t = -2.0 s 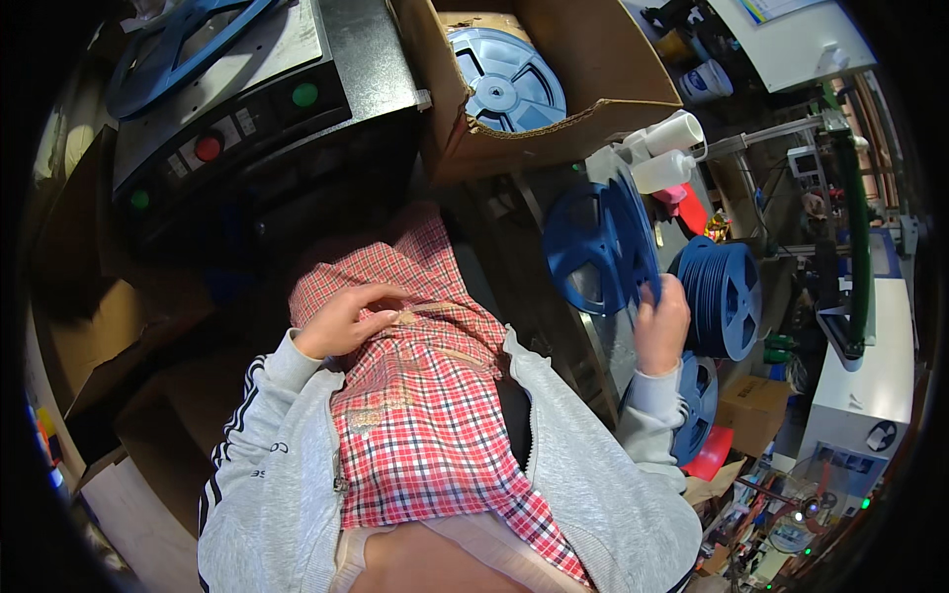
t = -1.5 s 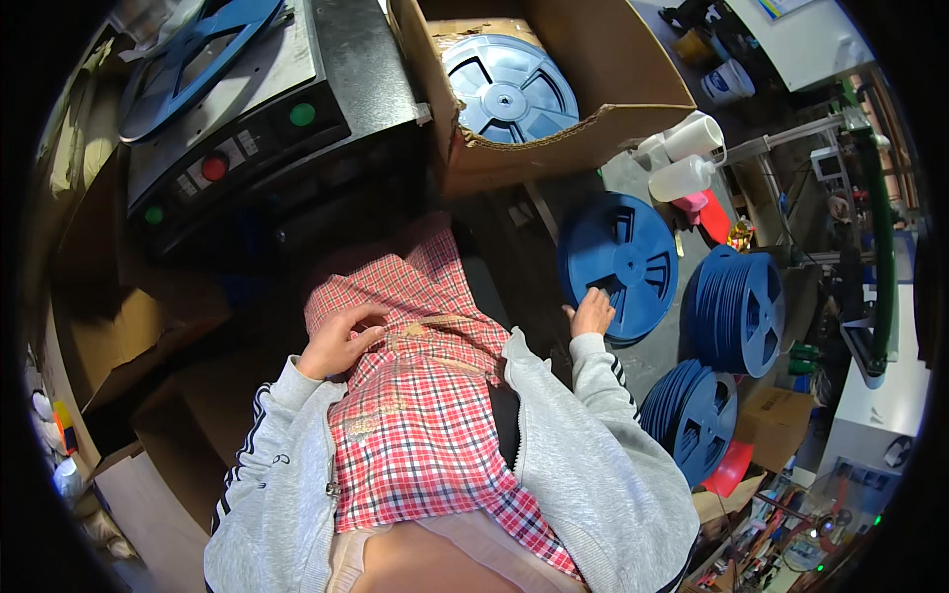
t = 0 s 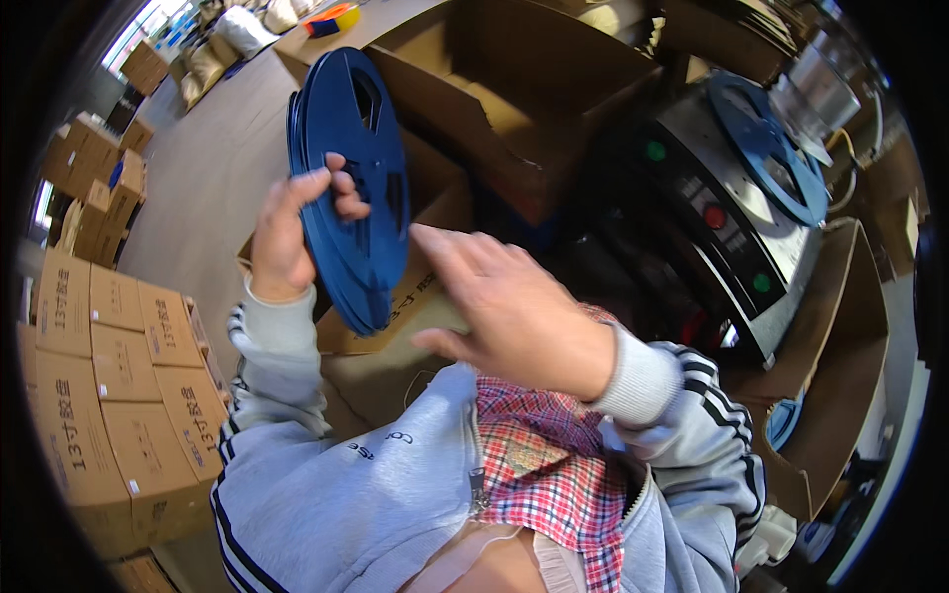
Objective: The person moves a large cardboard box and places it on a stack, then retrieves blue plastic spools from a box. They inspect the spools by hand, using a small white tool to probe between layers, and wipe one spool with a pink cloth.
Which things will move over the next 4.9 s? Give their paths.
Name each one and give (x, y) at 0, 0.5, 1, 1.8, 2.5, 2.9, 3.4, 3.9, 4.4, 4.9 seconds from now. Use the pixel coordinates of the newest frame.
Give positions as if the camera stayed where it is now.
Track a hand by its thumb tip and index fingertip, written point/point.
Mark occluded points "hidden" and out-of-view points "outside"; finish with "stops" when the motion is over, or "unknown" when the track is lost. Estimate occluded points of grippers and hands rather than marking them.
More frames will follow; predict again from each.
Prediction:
small stack of blue plastic spools: (353, 185) (352, 194) (431, 228) (431, 219) (452, 225) (424, 243) (449, 297) hidden hidden hidden
left hand: (322, 173)/(341, 164) (374, 200)/(362, 200) (426, 250)/(419, 235) (439, 266)/(430, 259) (451, 258)/(441, 241) (426, 256)/(415, 259) (442, 329)/(434, 302) (410, 300)/(413, 282) (420, 192)/(422, 176) (627, 387)/(632, 388)
right hand: (434, 334)/(437, 233) (584, 348)/(588, 327) (644, 398)/(645, 389) (636, 414)/(637, 407) (639, 413)/(638, 407) (655, 424)/(653, 421) (657, 423)/(654, 421) (643, 429)/(643, 425) (645, 451)/(644, 445) outside

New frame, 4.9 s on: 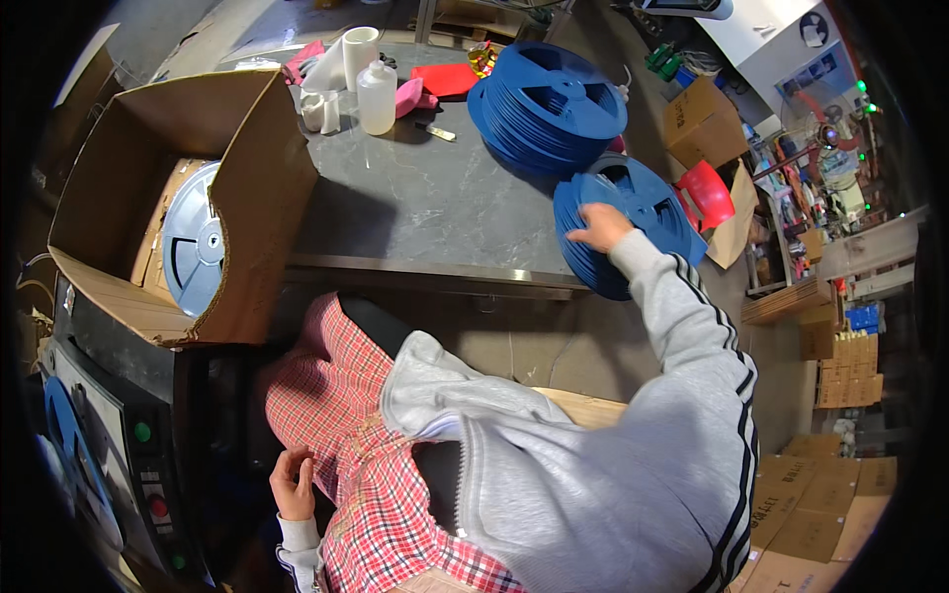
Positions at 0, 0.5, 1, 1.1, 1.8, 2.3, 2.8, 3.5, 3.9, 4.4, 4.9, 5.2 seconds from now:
bunch of blue plastic spools: (635, 212) (639, 212) (637, 209) (639, 208) (665, 199) (683, 203) (589, 217) (593, 178) (597, 195) (613, 225) (634, 254) (606, 251)
tall stack of blue plastic spools: (558, 98) (558, 98) (558, 98) (558, 98) (558, 98) (558, 98) (558, 98) (520, 152) (532, 170) (524, 181) (420, 201) (402, 212)
left hand: (309, 459)/(307, 451) (318, 417)/(316, 409) (323, 413)/(322, 405) (323, 410)/(321, 404) (318, 397)/(316, 392) (340, 398)/(339, 390) (413, 289)/(400, 248) (486, 207)/(471, 199) (473, 195)/(467, 185) (464, 200)/(463, 189) (365, 238)/(363, 231) (351, 254)/(348, 259)
right hand: (566, 242)/(579, 225) (590, 265)/(609, 240) (599, 262)/(608, 237) (600, 265)/(607, 242) (619, 232)/(617, 227) (662, 252)/(665, 241) (606, 277)/(615, 257) (616, 266)/(626, 253) (617, 274)/(629, 263) (658, 308)/(670, 296) (668, 348)/(680, 327) (625, 319)/(634, 312)

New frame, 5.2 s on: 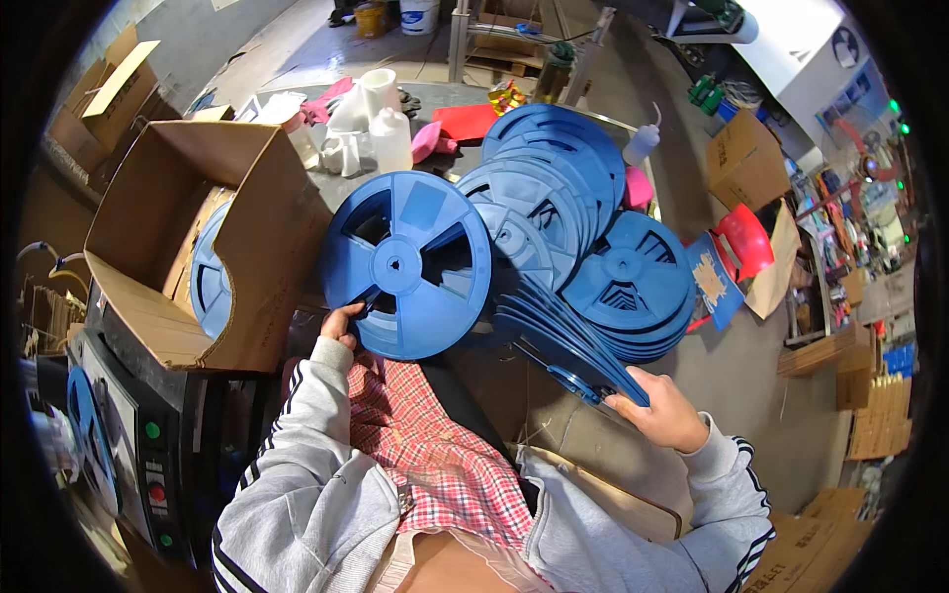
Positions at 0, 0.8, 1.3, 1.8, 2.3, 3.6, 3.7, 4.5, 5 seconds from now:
bunch of blue plastic spools: (571, 341) (572, 364) (412, 364) (305, 399) (262, 410) (278, 410) (281, 410) (302, 405) (315, 399)
tall stack of blue plastic spools: (405, 265) (399, 234) (383, 243) stops
left hand: (360, 300)/(357, 305) (350, 272)/(354, 271) (415, 416)/(456, 392) (285, 406)/(303, 383) (209, 446)/(232, 420) (235, 465)/(258, 433) (244, 468)/(266, 435) (304, 506)/(315, 461) (292, 486)/(303, 455)
right hand: (609, 402)/(623, 393) (611, 405)/(609, 395) (435, 425)/(448, 404) (338, 484)/(344, 442) (332, 442)/(331, 420) (316, 408)/(328, 368) (314, 402)/(325, 360) (333, 323)/(275, 338) (362, 336)/(370, 338)

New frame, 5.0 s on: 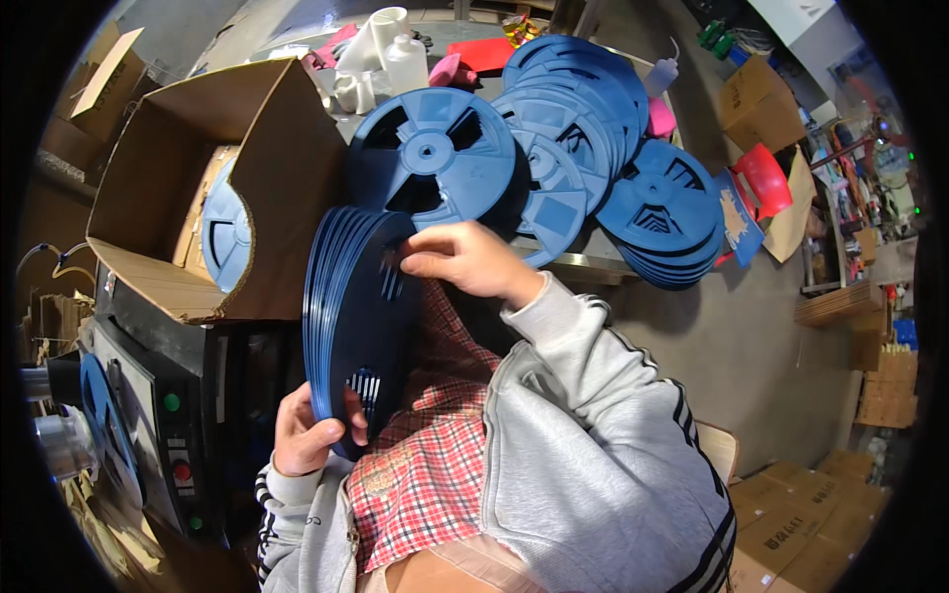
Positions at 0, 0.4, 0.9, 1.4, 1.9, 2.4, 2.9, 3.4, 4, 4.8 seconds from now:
bunch of blue plastic spools: (360, 326) (360, 315) (362, 314) (318, 329) (301, 343) (289, 355) (300, 352) (306, 358) (286, 360) (301, 349)
single blue plastic spool: (657, 194) (663, 197) (671, 186) (652, 217) (485, 269) (449, 206) (318, 322) (329, 311) (466, 208) (398, 285)
left hand: (339, 428)/(349, 393) (332, 414)/(345, 383) (335, 406)/(347, 376) (294, 392)/(318, 365) (254, 375)/(282, 354) (251, 368)/(278, 349) (248, 380)/(280, 360) (243, 387)/(273, 366) (253, 375)/(284, 358) (253, 367)/(285, 350)
right hand: (410, 254)/(415, 260) (629, 256)/(643, 235) (662, 243)/(664, 223) (691, 156)/(702, 176) (514, 178)/(529, 190) (563, 111)/(543, 135) (445, 286)/(432, 302) (469, 276)/(450, 293) (644, 157)/(610, 169) (404, 263)/(387, 243)

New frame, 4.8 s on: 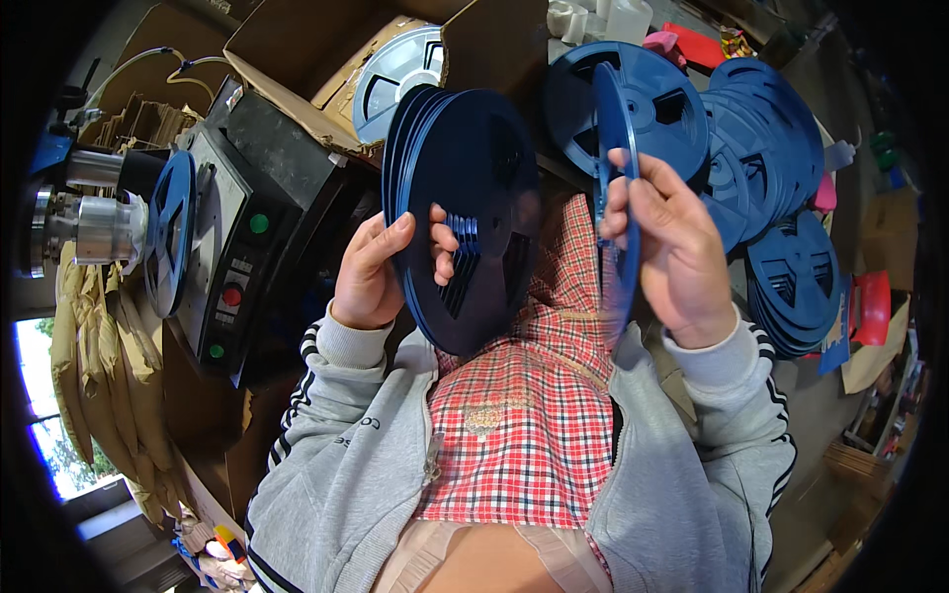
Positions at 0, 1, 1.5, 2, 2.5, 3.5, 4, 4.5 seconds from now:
bunch of blue plastic spools: (461, 218) (454, 202) (479, 183) (477, 166) (486, 134) (422, 236) stops
single blue plastic spool: (617, 200) (504, 210) (507, 202) (504, 183) (512, 155) (453, 238) stops
left hand: (397, 213)/(439, 212) (437, 241)/(450, 216) (414, 253)/(429, 237) (406, 226)/(417, 221) (434, 204)/(445, 198) (367, 280)/(407, 252) (378, 284)/(413, 255) (370, 290)/(406, 258)
right hand: (637, 182)/(614, 158) (425, 280)/(461, 206) (716, 95)/(713, 92) (651, 97)/(660, 92) (691, 56)/(697, 58) (501, 310)/(488, 297) stops

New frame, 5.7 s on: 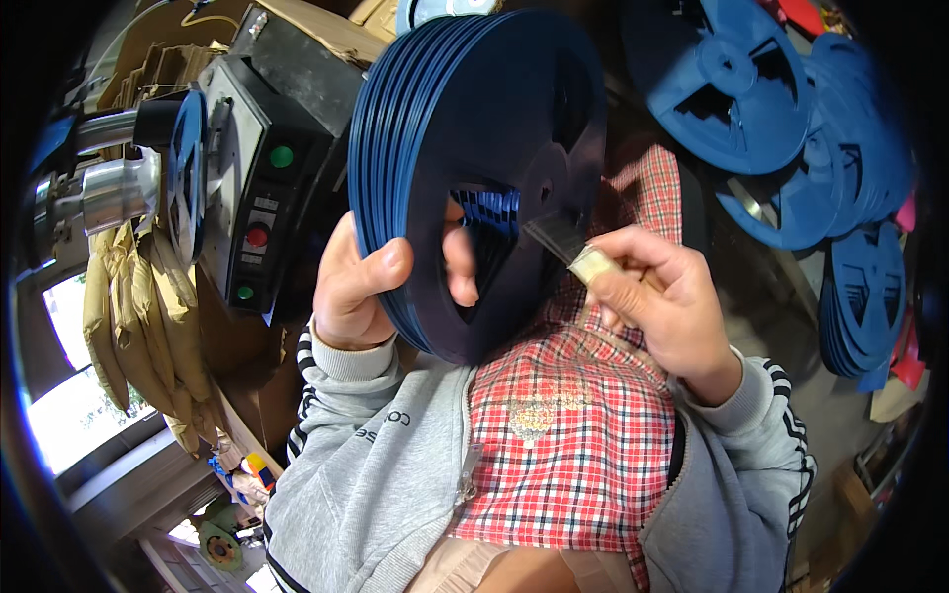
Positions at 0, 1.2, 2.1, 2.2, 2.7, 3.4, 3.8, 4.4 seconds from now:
bunch of blue plastic spools: (472, 185) (544, 229) (517, 210) (493, 205) (477, 206) (471, 212) stops
single blue plastic spool: (515, 187) (513, 213) (395, 201) (382, 193) (375, 185) (367, 188) stops
small white-handled knife: (581, 256) (648, 181) (688, 182) (649, 261) (535, 306) (526, 338) (516, 320) (513, 306)
left hand: (394, 248)/(456, 202) (511, 365)/(537, 317) (422, 347)/(470, 274) (416, 341)/(463, 267) (413, 349)/(456, 280) (414, 366)/(450, 287) (414, 369)/(450, 289) (410, 375)/(451, 299)
right hand: (593, 274)/(580, 258) (654, 159)/(636, 151) (686, 168)/(660, 160) (644, 263)/(621, 251) (554, 309)/(527, 280) (550, 339)/(514, 305) (554, 327)/(511, 290) (537, 318)/(508, 279)

